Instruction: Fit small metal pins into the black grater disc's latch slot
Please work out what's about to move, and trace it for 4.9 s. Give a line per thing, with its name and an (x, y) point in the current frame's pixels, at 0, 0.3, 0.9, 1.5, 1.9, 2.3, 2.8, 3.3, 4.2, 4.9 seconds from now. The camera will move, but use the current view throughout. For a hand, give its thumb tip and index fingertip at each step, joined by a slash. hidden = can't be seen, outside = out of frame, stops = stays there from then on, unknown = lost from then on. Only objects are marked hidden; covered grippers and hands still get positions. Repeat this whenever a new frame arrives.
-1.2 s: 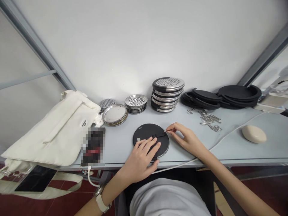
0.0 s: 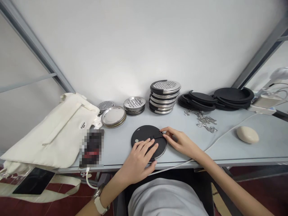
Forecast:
right hand: (164, 135)/(160, 133) (164, 136)/(160, 133) (165, 136)/(161, 134) (165, 135)/(160, 134) (167, 134)/(161, 132) (167, 132)/(164, 132) (168, 132)/(165, 133) (171, 128)/(169, 130) (166, 134)/(161, 133) (165, 136)/(162, 134)

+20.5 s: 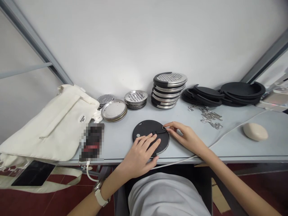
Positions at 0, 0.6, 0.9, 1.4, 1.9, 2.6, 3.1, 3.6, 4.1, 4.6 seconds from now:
right hand: (168, 129)/(164, 128) (168, 130)/(162, 126) (168, 130)/(162, 127) (168, 130)/(163, 128) (169, 129)/(164, 130) (169, 129)/(165, 127) (170, 127)/(166, 125) (169, 128)/(169, 131) (168, 129)/(163, 127) (168, 131)/(163, 128)

